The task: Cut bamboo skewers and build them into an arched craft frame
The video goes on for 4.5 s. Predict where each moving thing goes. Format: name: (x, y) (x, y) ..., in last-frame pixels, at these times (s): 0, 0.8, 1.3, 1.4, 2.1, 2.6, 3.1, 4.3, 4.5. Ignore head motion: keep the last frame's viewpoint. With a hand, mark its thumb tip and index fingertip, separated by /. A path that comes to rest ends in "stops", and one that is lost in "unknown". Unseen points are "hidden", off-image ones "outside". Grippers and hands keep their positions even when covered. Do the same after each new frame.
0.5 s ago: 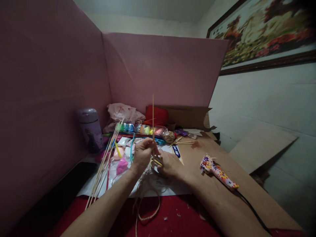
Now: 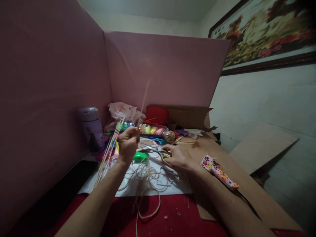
gold-handled scissors: (162, 154) (167, 148) (166, 148) (166, 149) (166, 150) (165, 150) stops
bamboo skewer: (142, 111) (155, 129) (156, 131) stops
left hand: (141, 130)/(139, 137) (150, 136)/(145, 145) (151, 137)/(147, 147) (151, 138)/(147, 147) (150, 138)/(145, 148) (146, 138)/(145, 145) stops
right hand: (162, 159)/(162, 151) (160, 152)/(163, 147) (160, 154)/(162, 148) (161, 154)/(161, 149) (159, 153)/(161, 154) (158, 155)/(157, 152) stops

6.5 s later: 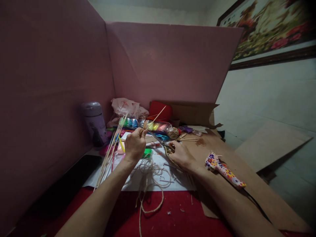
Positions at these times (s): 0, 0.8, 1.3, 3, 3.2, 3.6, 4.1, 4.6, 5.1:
bamboo skewer: (151, 124) (164, 136) (164, 141) (139, 122) (137, 125) (154, 138) (159, 142) stops
short bamboo stick: hidden hidden hidden (180, 146) hidden hidden hidden hidden (159, 157)
left hand: (145, 131)/(145, 137) (159, 139)/(154, 146) (160, 142)/(154, 147) (140, 119)/(142, 124) (140, 119)/(139, 129) (162, 132)/(161, 138) (163, 141)/(163, 145) stops
right hand: (168, 153)/(166, 147) (168, 140)/(166, 134) (167, 143)/(165, 138) (178, 142)/(178, 143) (170, 142)/(169, 144) (155, 155)/(157, 160) (157, 157)/(158, 161) stops

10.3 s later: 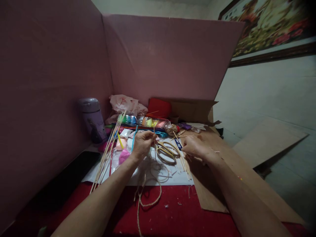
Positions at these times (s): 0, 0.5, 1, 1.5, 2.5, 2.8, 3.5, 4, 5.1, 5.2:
bamboo skewer: (155, 140) (157, 140) (160, 140) (159, 141) (161, 140) (160, 141) hidden hidden hidden hidden
bamboo skewer: hidden hidden hidden (115, 130) (148, 117) (154, 119) (158, 120) (155, 121) (149, 120) (149, 120)
left hand: (160, 134)/(157, 139) (160, 137)/(160, 140) (141, 131)/(142, 132) (118, 134)/(118, 134) (155, 132)/(154, 135) (157, 136)/(157, 139) (161, 138)/(159, 139) (159, 133)/(158, 137) (157, 129)/(153, 131) (157, 129)/(153, 132)
right hand: (185, 148)/(185, 151) (164, 144)/(160, 145) (159, 148)/(159, 153) (158, 149)/(158, 154) (159, 147)/(160, 152) (158, 147)/(158, 152) (155, 146)/(153, 150) (156, 149)/(154, 152) (167, 138)/(166, 142) (166, 147)/(167, 147)

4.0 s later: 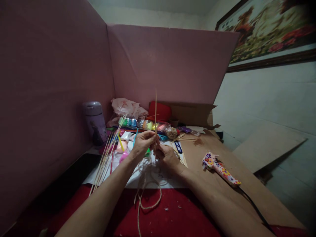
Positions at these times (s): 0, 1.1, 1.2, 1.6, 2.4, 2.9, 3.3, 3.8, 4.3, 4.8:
gold-handled scissors: (163, 153) (163, 153) (163, 153) (161, 152) (178, 136) (177, 138) (172, 142) (169, 143) stops
bamboo skewer: (156, 124) (150, 123) (150, 123) (152, 124) (154, 123) (159, 115) (160, 126) (158, 129) (155, 131) (155, 129)
left hand: (160, 136)/(159, 140) (158, 132)/(153, 134) (158, 132)/(154, 135) (158, 131)/(154, 133) (159, 128)/(155, 132) (161, 125)/(157, 130) (159, 130)/(154, 138) (158, 131)/(155, 140) (156, 133)/(152, 140) (152, 133)/(152, 134)
right hand: (156, 152)/(154, 155) (167, 141)/(166, 145) (166, 150)/(167, 150) (166, 156)/(164, 148) (171, 137)/(171, 136) (169, 144)/(168, 137) (165, 149)/(164, 141) (165, 151)/(162, 143) (162, 151)/(160, 148) (159, 149)/(158, 145)

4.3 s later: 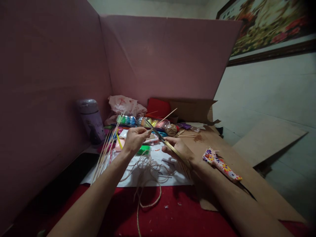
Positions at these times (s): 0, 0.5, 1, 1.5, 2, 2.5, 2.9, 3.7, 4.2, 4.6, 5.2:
gold-handled scissors: (166, 142) (166, 142) (164, 143) (164, 144) (163, 143) (163, 144) (164, 144) (163, 144) (162, 144) (157, 149) (161, 151)
bamboo skewer: (154, 128) (154, 126) (153, 126) (152, 125) (152, 126) (152, 126) (152, 125) (151, 126) (135, 118) (153, 128) (158, 137)
left hand: (154, 130)/(150, 138) (150, 131)/(150, 131) (147, 130)/(147, 136) (147, 130)/(147, 137) (149, 129)/(147, 135) (147, 131)/(147, 137) (147, 129)/(147, 133) (149, 129)/(148, 136) (134, 122)/(135, 128) (152, 129)/(151, 135) (157, 138)/(154, 142)
right hand: (160, 149)/(159, 146) (158, 146)/(156, 143) (157, 148)/(157, 146) (155, 149)/(158, 147) (155, 147)/(156, 145) (155, 150)/(156, 146) (154, 148)/(156, 145) (154, 150)/(159, 147) (161, 150)/(161, 143) (158, 147)/(155, 140) (163, 139)/(160, 133)

